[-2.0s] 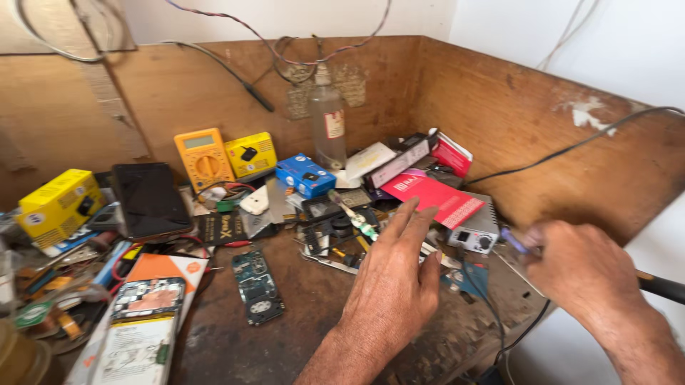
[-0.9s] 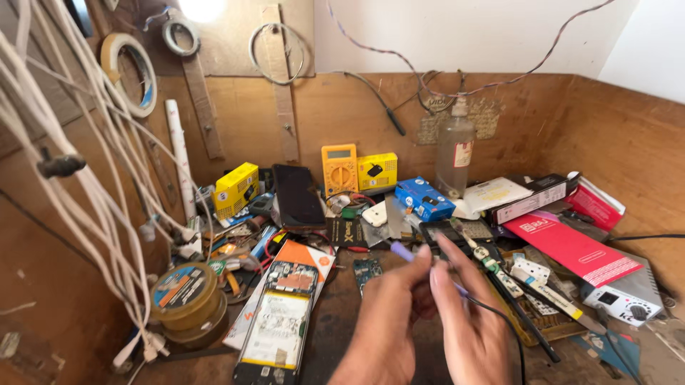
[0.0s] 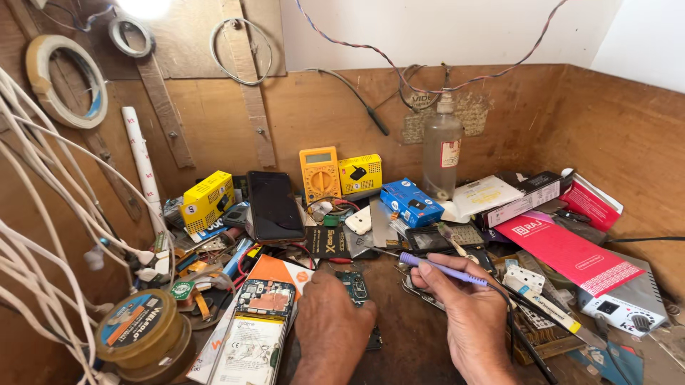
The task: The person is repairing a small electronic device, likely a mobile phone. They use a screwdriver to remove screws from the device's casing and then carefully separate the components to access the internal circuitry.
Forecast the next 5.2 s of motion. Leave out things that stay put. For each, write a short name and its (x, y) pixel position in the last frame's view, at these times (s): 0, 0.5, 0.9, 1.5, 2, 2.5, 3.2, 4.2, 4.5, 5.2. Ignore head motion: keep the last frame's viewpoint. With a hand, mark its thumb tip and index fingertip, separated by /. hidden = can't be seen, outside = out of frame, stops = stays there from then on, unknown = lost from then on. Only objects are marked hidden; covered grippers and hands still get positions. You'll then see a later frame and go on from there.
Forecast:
purple soldering iron: (439, 268) (435, 269) (432, 284) (410, 286) (408, 285) (405, 286) (410, 284) (407, 287) (407, 283) (419, 282)
green phone circuit board: (358, 299) (352, 287) (350, 288) (347, 285) (348, 284) (349, 284) (351, 283) (352, 286) stops
left hand: (368, 305)/(326, 286) (357, 272)/(333, 258) (349, 273)/(337, 257) (346, 281)/(334, 263) (349, 278)/(344, 261) (348, 284)/(340, 263) (348, 281)/(337, 264) (349, 280)/(341, 264) (351, 270)/(335, 254) (353, 276)/(349, 263)
right hand: (431, 271)/(433, 259) (439, 261)/(424, 248) (408, 275)/(409, 270) (390, 277)/(390, 269) (387, 277)/(387, 270) (387, 280)/(387, 271) (391, 272)/(391, 267) (385, 275)/(387, 270) (387, 275)/(385, 267) (396, 278)/(393, 267)

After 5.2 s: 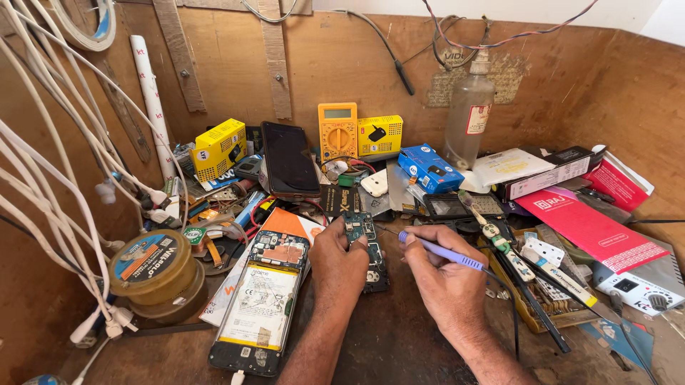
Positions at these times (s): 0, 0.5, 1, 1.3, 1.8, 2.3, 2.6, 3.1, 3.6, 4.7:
left hand: (365, 238)/(361, 224) (366, 238)/(367, 227) (363, 240)/(360, 227) (362, 240)/(358, 227) (360, 241)/(351, 223) (358, 244)/(347, 227) (356, 247)/(339, 229) (354, 245)/(333, 219) (359, 241)/(338, 215) (362, 244)/(338, 215)

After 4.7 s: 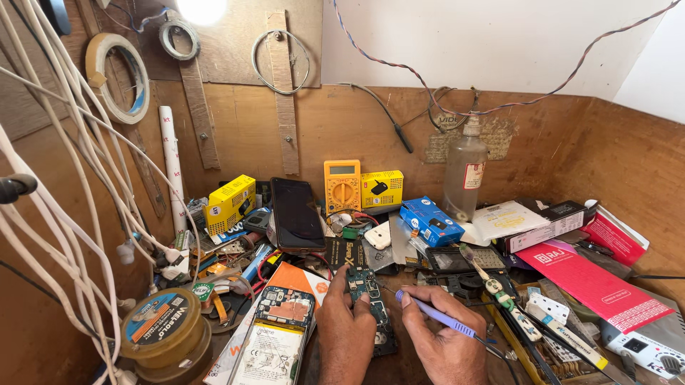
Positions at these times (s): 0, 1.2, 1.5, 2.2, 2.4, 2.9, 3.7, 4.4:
right hand: (406, 301)/(407, 291) (420, 293)/(415, 287) (415, 294)/(409, 288) (406, 300)/(405, 292) (405, 300)/(405, 293) (410, 302)/(412, 297) (410, 292)/(418, 286) (404, 301)/(412, 292)

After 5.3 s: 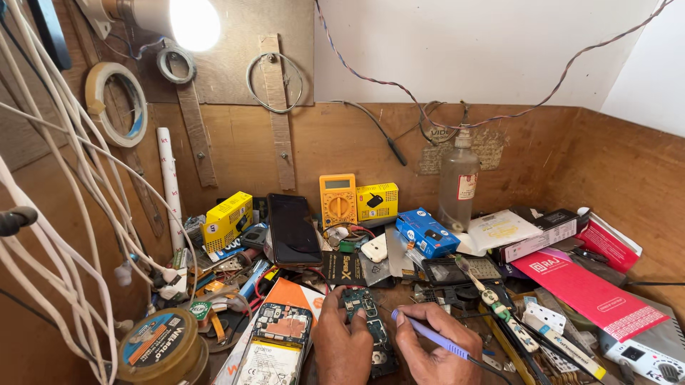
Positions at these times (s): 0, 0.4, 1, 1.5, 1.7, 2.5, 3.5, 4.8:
purple soldering iron: (424, 330) (425, 330) (428, 329) (433, 330) (431, 330) (441, 325) (429, 330) hidden
green phone circuit board: (369, 329) (371, 330) (371, 330) (371, 330) (372, 330) (371, 328) (361, 316) (359, 306)
left hand: (360, 311)/(341, 285) (364, 309)/(344, 286) (361, 312)/(346, 288) (363, 311)/(347, 284) (364, 312)/(347, 283) (363, 312)/(341, 285) (371, 303)/(339, 271) (369, 289)/(350, 268)
right hand: (402, 320)/(403, 309) (402, 320)/(404, 309) (406, 316)/(405, 310) (408, 316)/(411, 311) (406, 316)/(410, 311) (416, 310)/(423, 304) (407, 309)/(415, 305) unknown

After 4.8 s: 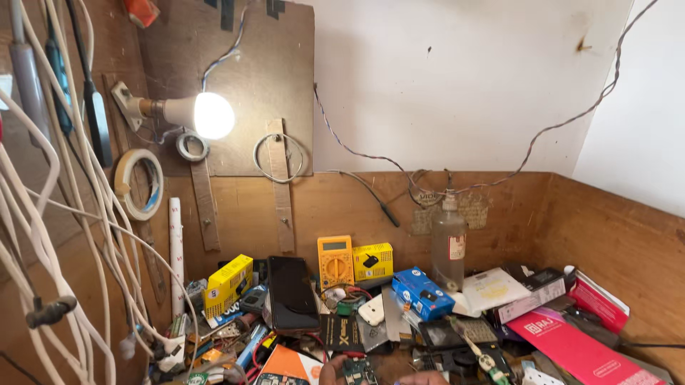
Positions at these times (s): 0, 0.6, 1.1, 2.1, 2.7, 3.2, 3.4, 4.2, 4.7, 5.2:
green phone circuit board: (360, 373) (358, 368) (360, 375) outside stops
left hand: (370, 354)/(350, 330) (369, 352)/(354, 329) (370, 355)/(352, 331) (368, 384)/(349, 358) stops

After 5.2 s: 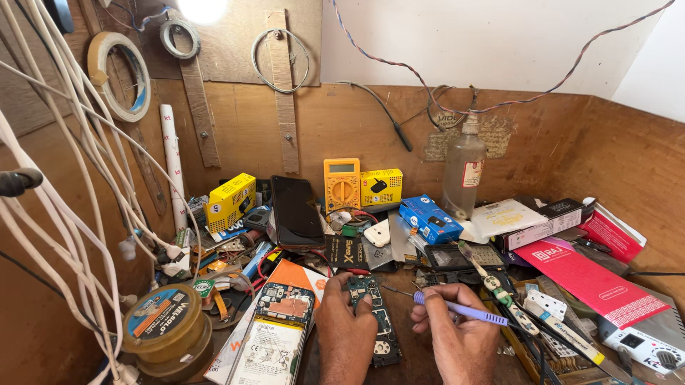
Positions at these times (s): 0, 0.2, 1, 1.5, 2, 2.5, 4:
purple soldering iron: (451, 306) (450, 307) (441, 308) (435, 310) (441, 315) (441, 315) (447, 301)
green phone circuit board: (376, 320) (375, 318) (377, 319) (375, 318) (374, 320) (375, 319) (370, 307)
left hand: (369, 299)/(350, 277) (368, 300)/(348, 277) (368, 301)/(348, 278) (367, 301)/(349, 279) (367, 299)/(350, 277) (369, 297)/(350, 277) (393, 312)/(348, 259)
right hand: (430, 293)/(426, 294) (428, 293)/(424, 294) (420, 296)/(416, 295) (410, 298)/(410, 297) (413, 301)/(416, 298) (414, 301)/(417, 300) (424, 289)/(429, 286)

